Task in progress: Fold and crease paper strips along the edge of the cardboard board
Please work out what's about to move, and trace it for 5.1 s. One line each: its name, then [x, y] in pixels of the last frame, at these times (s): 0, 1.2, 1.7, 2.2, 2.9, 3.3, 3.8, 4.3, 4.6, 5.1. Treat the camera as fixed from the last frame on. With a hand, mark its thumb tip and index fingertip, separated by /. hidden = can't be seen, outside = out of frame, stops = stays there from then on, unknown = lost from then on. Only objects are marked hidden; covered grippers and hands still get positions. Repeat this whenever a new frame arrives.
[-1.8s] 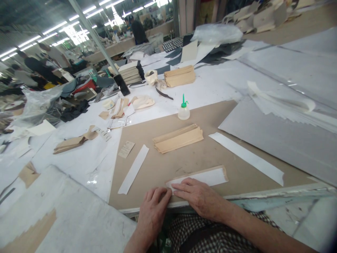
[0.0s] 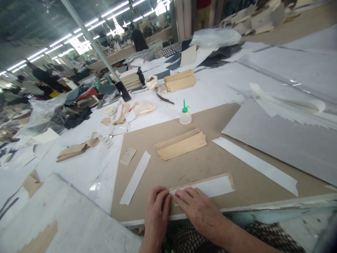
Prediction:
tan strip with white lining: [203, 188] [202, 188] [202, 189] [202, 189] [202, 188] [202, 188] [205, 188] [208, 201] stops
left hand: [167, 197]/[169, 194] [168, 199]/[171, 193] [165, 199]/[168, 197] [167, 200]/[171, 196] [167, 198]/[170, 195] [168, 200]/[172, 195] [167, 199]/[166, 197] [175, 204]/[171, 191] [176, 206]/[172, 199] [168, 197]/[171, 197]
right hand: [182, 208]/[173, 197] [182, 208]/[173, 197] [183, 208]/[172, 197] [183, 208]/[172, 197] [184, 207]/[172, 197] [183, 208]/[173, 197] [183, 200]/[177, 197] [180, 203]/[180, 196] [184, 199]/[182, 197] [181, 194]/[179, 196]

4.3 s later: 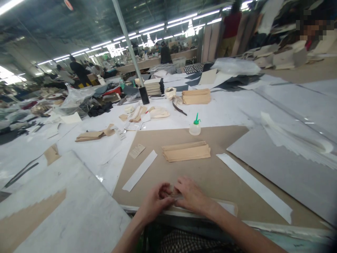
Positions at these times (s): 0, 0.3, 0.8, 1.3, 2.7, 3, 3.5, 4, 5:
left hand: [173, 199]/[170, 189] [174, 199]/[170, 194] [167, 192]/[170, 193] [168, 192]/[170, 195] [179, 200]/[180, 197] [181, 197]/[184, 193] [179, 198]/[178, 192] [180, 199]/[178, 196] [183, 207]/[185, 200]
right hand: [176, 201]/[178, 195] [181, 198]/[179, 196] [179, 194]/[177, 194] [180, 195]/[175, 194] [196, 197]/[192, 195] [196, 199]/[195, 196] [184, 195]/[185, 199] [186, 191]/[188, 197] [194, 203]/[190, 198]

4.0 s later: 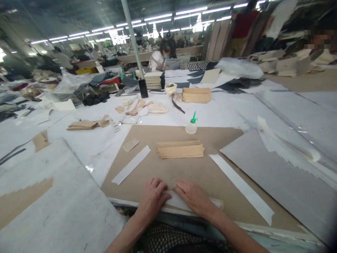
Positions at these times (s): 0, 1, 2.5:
tan strip with white lining: [184, 202] [184, 203] [198, 209]
left hand: [169, 195]/[167, 192] [171, 202]/[173, 196] [209, 211]/[213, 209]
right hand: [175, 188]/[176, 194] [182, 200]/[178, 194] [218, 211]/[217, 209]

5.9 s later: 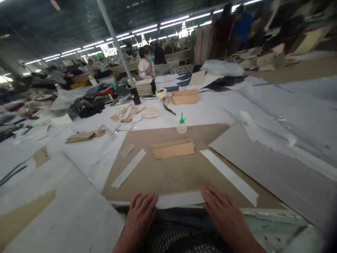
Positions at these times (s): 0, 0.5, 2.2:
tan strip with white lining: [178, 199] [180, 202] [191, 200]
right hand: [208, 204]/[200, 192] [207, 206]/[203, 200] [188, 195]/[186, 203]

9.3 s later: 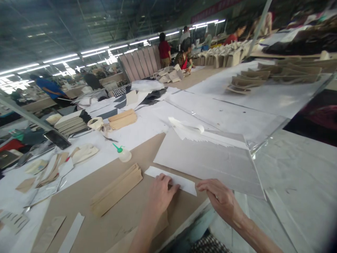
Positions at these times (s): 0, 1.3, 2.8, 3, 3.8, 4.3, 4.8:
white paper strip: [172, 180] [172, 181] [151, 169] [131, 172] [141, 228] outside outside
left hand: [174, 185]/[172, 185] [188, 191]/[192, 194] [141, 176]/[146, 171] [108, 186]/[106, 181] unknown
right hand: [208, 187]/[200, 191] [214, 194]/[203, 194] [161, 182]/[155, 181] [163, 181]/[153, 176] unknown

